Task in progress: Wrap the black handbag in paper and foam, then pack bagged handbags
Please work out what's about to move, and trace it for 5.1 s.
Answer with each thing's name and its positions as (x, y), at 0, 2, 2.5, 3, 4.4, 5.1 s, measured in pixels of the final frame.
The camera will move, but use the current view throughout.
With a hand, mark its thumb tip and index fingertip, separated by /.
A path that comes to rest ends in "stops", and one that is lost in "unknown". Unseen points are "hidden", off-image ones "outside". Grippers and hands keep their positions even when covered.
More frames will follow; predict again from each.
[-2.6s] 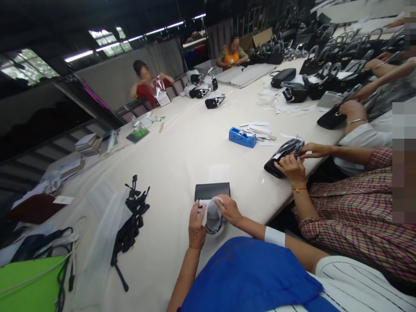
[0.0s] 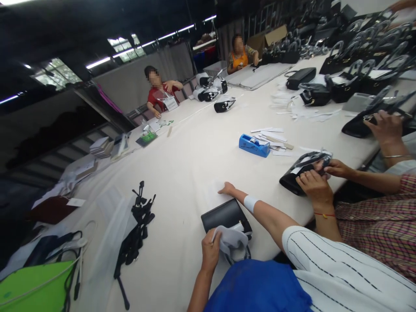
black handbag: (226, 225) (234, 218) stops
white foam wrapping sheet: (229, 238) (236, 229) (234, 231) (227, 225) (232, 219) (231, 214)
left hand: (220, 232)/(223, 230) (224, 228)/(228, 228) (219, 227)/(224, 228) (219, 222)/(216, 219) (223, 211)/(225, 212) (222, 204)/(222, 204)
right hand: (218, 193)/(221, 187) (224, 185)/(229, 185) (224, 186)/(227, 187) (225, 199)/(225, 198) (234, 219)/(230, 215) (236, 205)/(236, 207)

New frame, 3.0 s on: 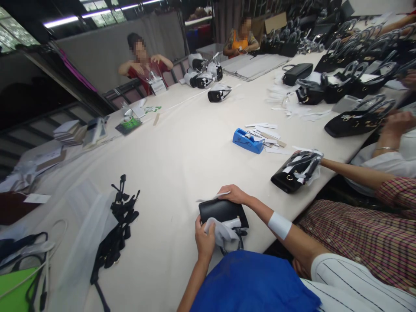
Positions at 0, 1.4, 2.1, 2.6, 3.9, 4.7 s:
white foam wrapping sheet: (220, 227) (226, 221) (225, 215) (225, 216) (221, 216) (227, 212)
left hand: (211, 223)/(208, 219) (217, 214)/(218, 213) (216, 205)/(216, 205) (215, 207)/(212, 209) (211, 217)/(211, 220) (214, 217)/(219, 210)
right hand: (219, 199)/(218, 198) (229, 223)/(224, 217) (230, 206)/(231, 208) (234, 211)/(234, 210) (213, 193)/(210, 197) (217, 194)/(218, 196)

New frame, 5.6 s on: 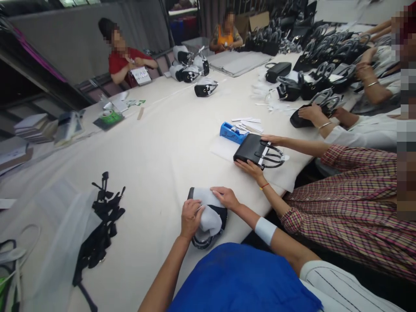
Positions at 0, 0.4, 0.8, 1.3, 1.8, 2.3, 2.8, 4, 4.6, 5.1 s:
white foam wrapping sheet: (208, 211) (200, 212) (200, 211) (201, 209) stops
left hand: (202, 207)/(203, 209) (195, 204)/(197, 201) (195, 200)/(195, 203) (194, 199)/(195, 203) (195, 193)/(195, 196) (194, 191)/(193, 194) (195, 188)/(193, 193) (190, 194)/(188, 199) stops
right hand: (213, 193)/(210, 192) (206, 200)/(200, 194) (208, 207)/(203, 207) (211, 207)/(208, 206) (211, 200)/(211, 203) (210, 194)/(213, 201) (212, 193)/(214, 196) (214, 199)/(216, 202) stops

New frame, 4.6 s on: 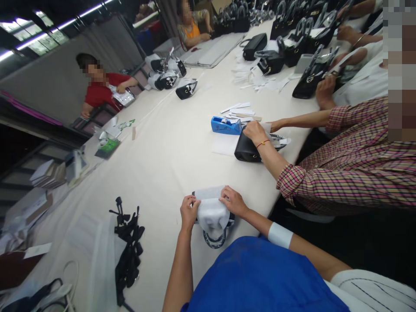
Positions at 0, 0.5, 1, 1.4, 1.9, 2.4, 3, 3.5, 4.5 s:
white foam wrapping sheet: (212, 206) (212, 207) (212, 208) (213, 210) (214, 209) (214, 210) (213, 210) (212, 206) (204, 196)
left hand: (198, 201)/(197, 204) (199, 200)/(197, 205) (200, 203)/(198, 206) (201, 202)/(202, 204) (216, 211)/(214, 203) (219, 212)/(218, 201) (220, 214)/(218, 202) (222, 213)/(217, 198) (215, 191)/(206, 186)
right hand: (221, 198)/(224, 200) (221, 198)/(224, 200) (222, 200)/(225, 202) (221, 200)/(224, 201) (222, 201)/(225, 202) (226, 204)/(225, 194) (228, 203)/(227, 199) (229, 201)/(228, 199) (212, 181)/(212, 179)

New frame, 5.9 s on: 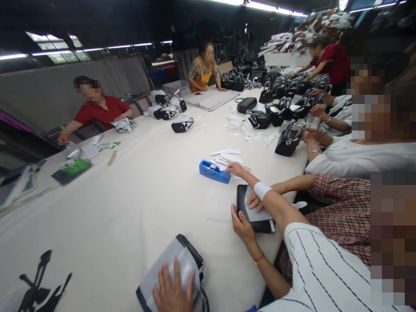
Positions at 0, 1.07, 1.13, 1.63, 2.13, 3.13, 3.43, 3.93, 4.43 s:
white foam wrapping sheet: (170, 274) (171, 275) (170, 278) (166, 282) (165, 286) (166, 285) (166, 286) (161, 289) (164, 286)
piece of clear tape: hidden (234, 173) (232, 173) (177, 256) (175, 261) (175, 256) (179, 256) (167, 268) (169, 264)
left hand: (186, 273)/(176, 261) (188, 274)/(176, 261) (188, 274)/(176, 261) (187, 278)/(173, 264) (187, 279)/(171, 266) (188, 278)/(172, 265) (188, 279)/(172, 266) (185, 281)/(171, 266) (168, 291)/(165, 268)
right hand: (226, 169)/(228, 171) (234, 170)/(237, 174) (231, 172)/(232, 175) (176, 254)/(178, 260) (179, 242)/(183, 234) (177, 256)/(181, 240) (180, 257)/(189, 240) (178, 267)/(172, 259) (174, 275)/(166, 261)

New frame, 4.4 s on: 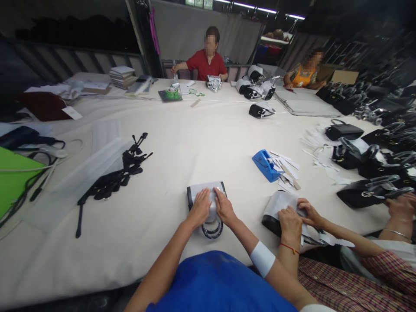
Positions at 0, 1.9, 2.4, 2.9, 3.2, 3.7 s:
piece of clear tape: hidden hidden (290, 174) (292, 176) (267, 174) (207, 192)
right hand: (216, 198)/(214, 188) (281, 168)/(283, 170) (290, 175)/(291, 178) (290, 178)/(292, 179) (267, 172)/(265, 174) (209, 194)/(209, 198)

